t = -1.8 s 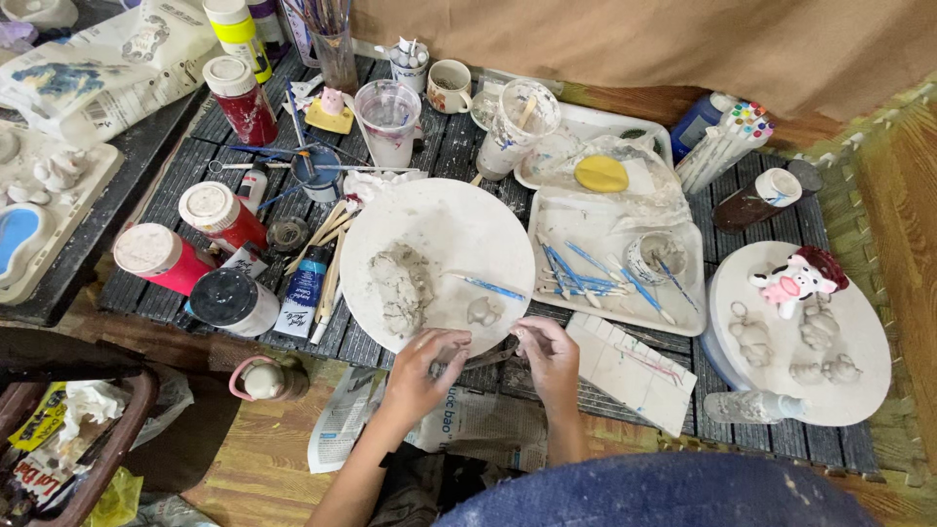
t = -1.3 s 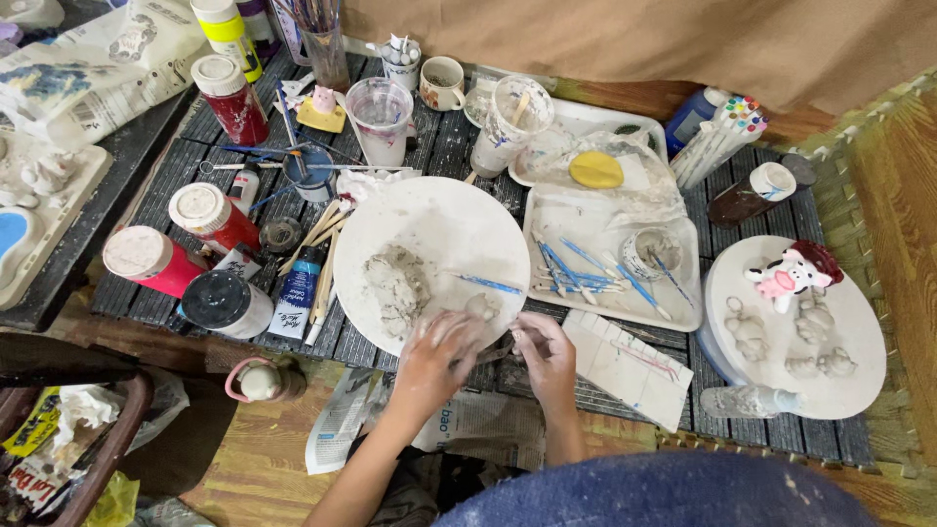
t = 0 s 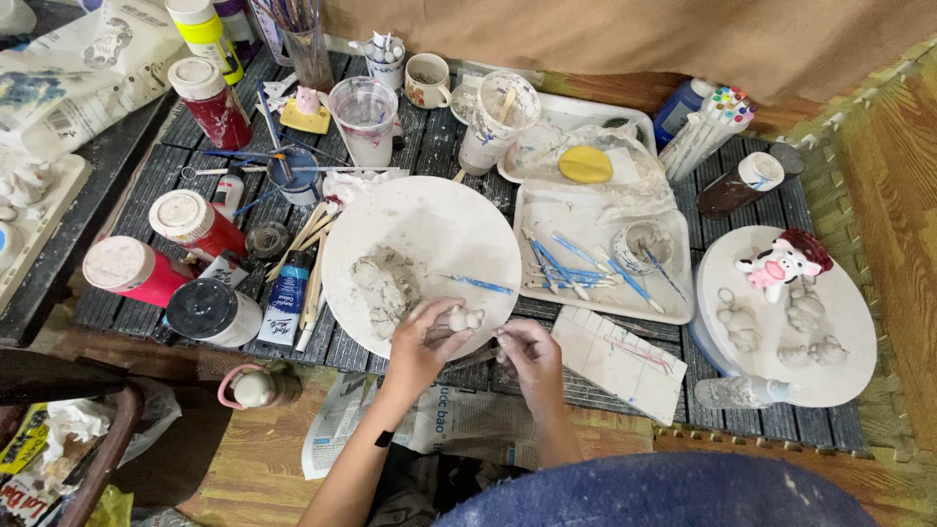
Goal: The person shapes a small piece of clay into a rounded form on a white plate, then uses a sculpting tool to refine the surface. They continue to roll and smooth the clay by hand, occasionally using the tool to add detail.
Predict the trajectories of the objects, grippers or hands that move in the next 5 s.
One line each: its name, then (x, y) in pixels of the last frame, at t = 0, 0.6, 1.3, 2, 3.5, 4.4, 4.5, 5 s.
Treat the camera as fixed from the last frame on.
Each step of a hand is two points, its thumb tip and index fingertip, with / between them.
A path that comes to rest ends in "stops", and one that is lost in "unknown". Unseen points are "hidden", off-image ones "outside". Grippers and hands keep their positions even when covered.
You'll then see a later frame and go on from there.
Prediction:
left hand: (468, 335)/(464, 302) (470, 345)/(462, 305) (469, 343)/(465, 304) (467, 346)/(465, 312) (468, 342)/(448, 306) (444, 349)/(418, 325) (423, 349)/(402, 328) (386, 325)/(351, 304)
right hand: (503, 338)/(502, 330) (490, 338)/(490, 326) (494, 336)/(494, 326) (493, 336)/(494, 329) (492, 331)/(491, 322) (367, 285)/(366, 271) (366, 282)/(366, 267) (387, 285)/(384, 276)

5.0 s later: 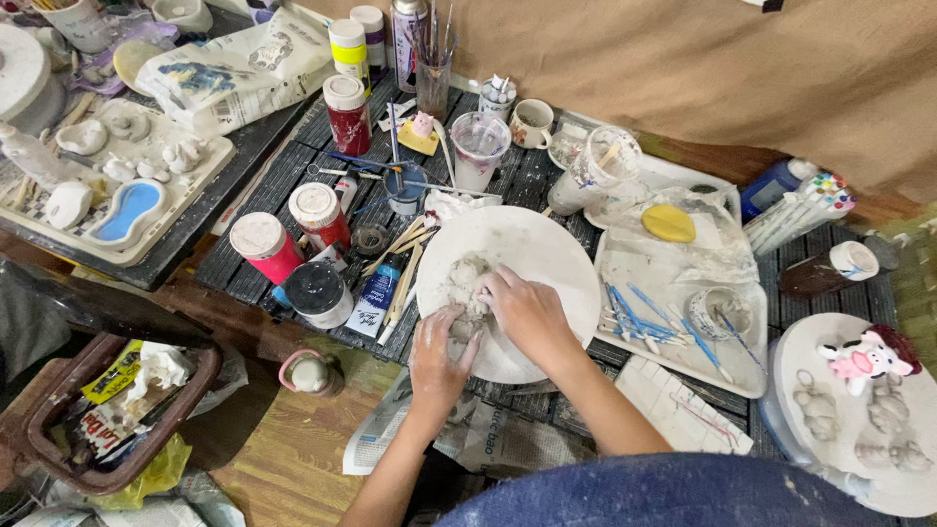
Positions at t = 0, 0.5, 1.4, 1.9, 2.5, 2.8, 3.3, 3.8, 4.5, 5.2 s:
tiny pinch of grey clay: hidden hidden (551, 364) (549, 372) (536, 380) (534, 371) (530, 356) (526, 341) (536, 354) (548, 368)
left hand: (481, 333)/(458, 307) (518, 359)/(510, 336) (516, 364)/(513, 342) (515, 365)/(513, 341) (491, 326)/(533, 307) (476, 303)/(532, 301) (501, 325)/(531, 266) (490, 292)/(552, 287) (528, 354)/(532, 337) (544, 373)/(549, 358)
right hand: (490, 297)/(488, 288) (536, 337)/(530, 325) (557, 360)/(549, 348) (550, 365)/(552, 360) (540, 377)/(544, 369) (525, 366)/(512, 351) (504, 373)/(536, 282) (555, 334)/(569, 293) (553, 357)/(568, 350) (549, 370)/(550, 363)

